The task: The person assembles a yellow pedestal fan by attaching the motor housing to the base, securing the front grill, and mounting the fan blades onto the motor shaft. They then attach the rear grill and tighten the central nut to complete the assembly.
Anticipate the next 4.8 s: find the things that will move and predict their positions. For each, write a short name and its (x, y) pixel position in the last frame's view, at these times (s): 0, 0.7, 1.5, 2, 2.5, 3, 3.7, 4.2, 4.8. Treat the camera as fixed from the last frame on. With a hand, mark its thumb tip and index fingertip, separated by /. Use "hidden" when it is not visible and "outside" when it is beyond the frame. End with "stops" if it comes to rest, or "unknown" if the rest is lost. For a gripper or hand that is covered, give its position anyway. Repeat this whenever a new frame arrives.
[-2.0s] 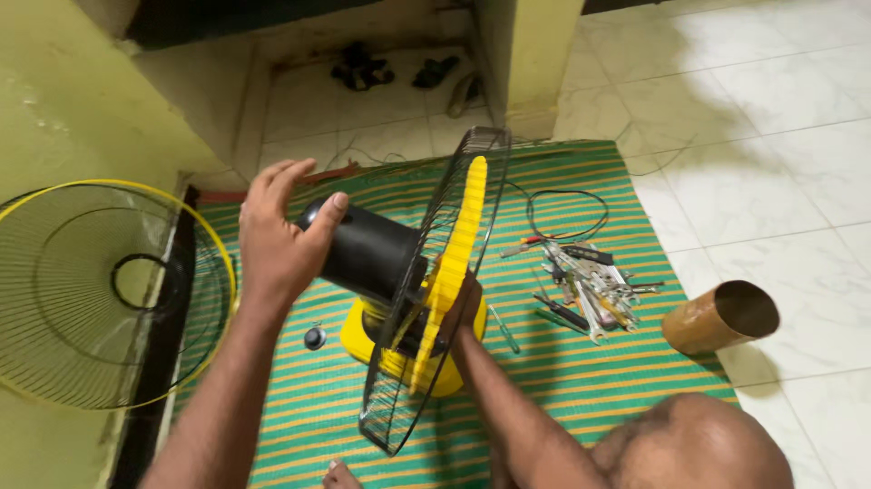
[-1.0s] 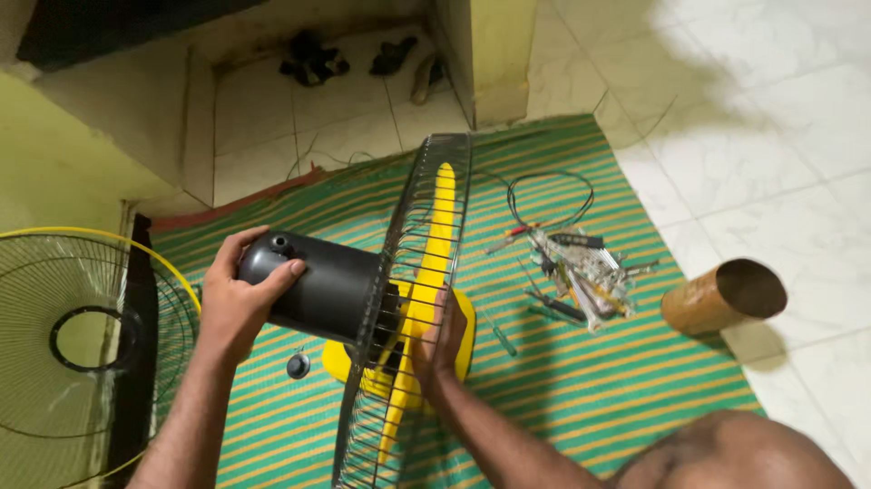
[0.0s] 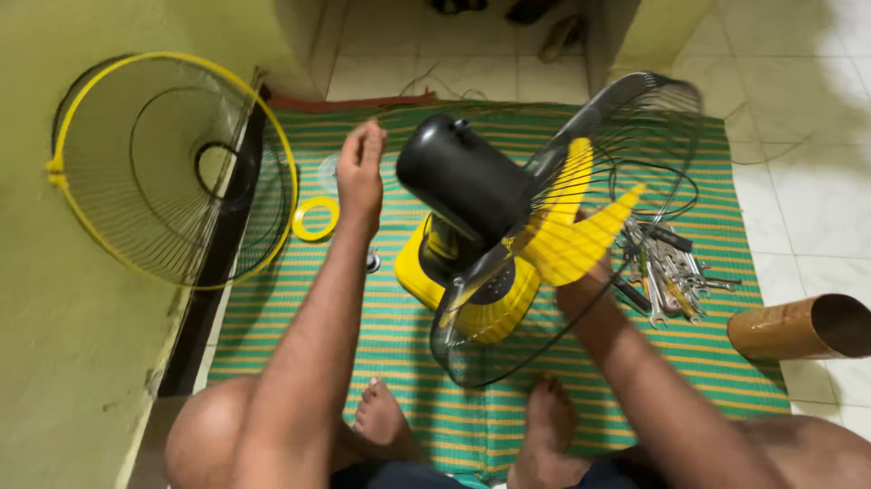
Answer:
yellow fan with black motor housing and rear grill: (497, 231) (510, 227) (507, 245) (507, 245) (540, 235) (502, 237) (432, 217) (427, 215) (421, 189)
yellow three-blade fan propeller: (558, 242) (557, 245) (705, 234) (705, 234) (705, 234) (576, 208) (464, 181) (455, 174) (449, 166)
round black blade nut: (372, 262) (371, 226) (370, 151) (748, 239) (720, 196) (596, 225) (495, 193) (494, 189) (478, 180)
left hand: (381, 144)/(381, 135) (387, 281)/(386, 269) (375, 162)/(366, 161) (739, 262)/(707, 238) (639, 253)/(666, 159) (508, 132)/(509, 34) (435, 101)/(417, 5) (451, 98)/(422, 8) (355, 78)/(337, 80)
right hand: (577, 213)/(558, 205) (648, 201)/(647, 187) (766, 201)/(801, 156) (691, 259)/(749, 172) (719, 209)/(720, 169) (594, 243)/(596, 198) (496, 211)/(501, 176) (495, 192)/(498, 169) (485, 176)/(474, 190)

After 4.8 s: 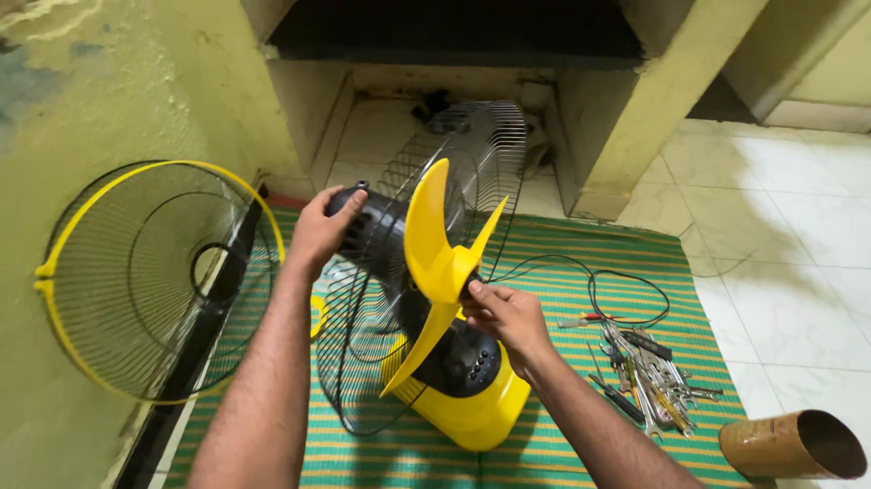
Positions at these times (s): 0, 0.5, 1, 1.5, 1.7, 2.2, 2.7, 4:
yellow fan with black motor housing and rear grill: (415, 292) (427, 295) (421, 292) (452, 285) stops
yellow three-blade fan propeller: (446, 276) (459, 274) (455, 273) (464, 277) (485, 277) (482, 276) (485, 277) (493, 276)
round black blade nut: (471, 287) (481, 284) (474, 284) (481, 287) (486, 286) (484, 291) (488, 291) (494, 297)
left hand: (362, 194)/(342, 193) (382, 194)/(357, 193) (373, 197)/(346, 180) (517, 377)/(501, 340) (508, 324)/(480, 291) (476, 290)/(457, 284) (480, 292)/(467, 287) (483, 295)/(470, 288)
right hand: (478, 284)/(467, 296) (474, 292)/(477, 283) (466, 301)/(475, 279) (473, 304)/(486, 281) (478, 300)/(492, 280) (487, 292)/(484, 315) (487, 312)/(497, 298) (497, 289)/(487, 311)

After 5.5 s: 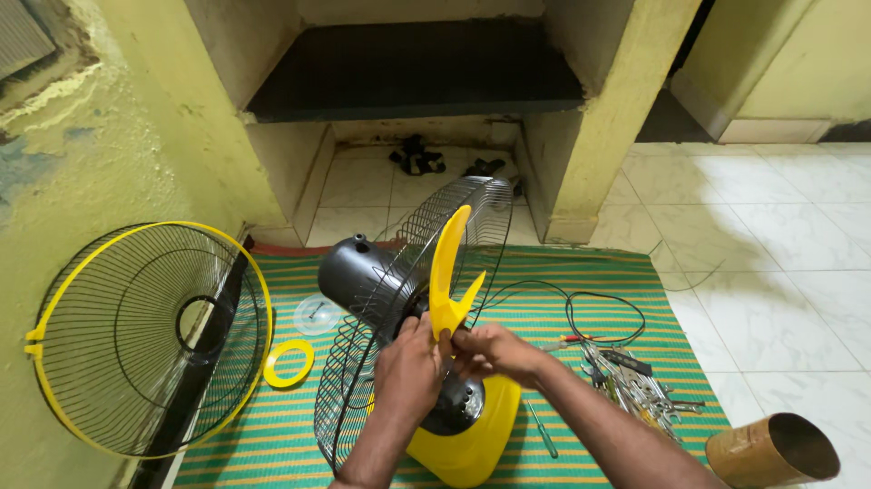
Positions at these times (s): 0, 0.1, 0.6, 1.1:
right hand: (456, 336)/(452, 349) (455, 352)/(461, 342) (465, 331)/(457, 358) (463, 339)/(467, 358)

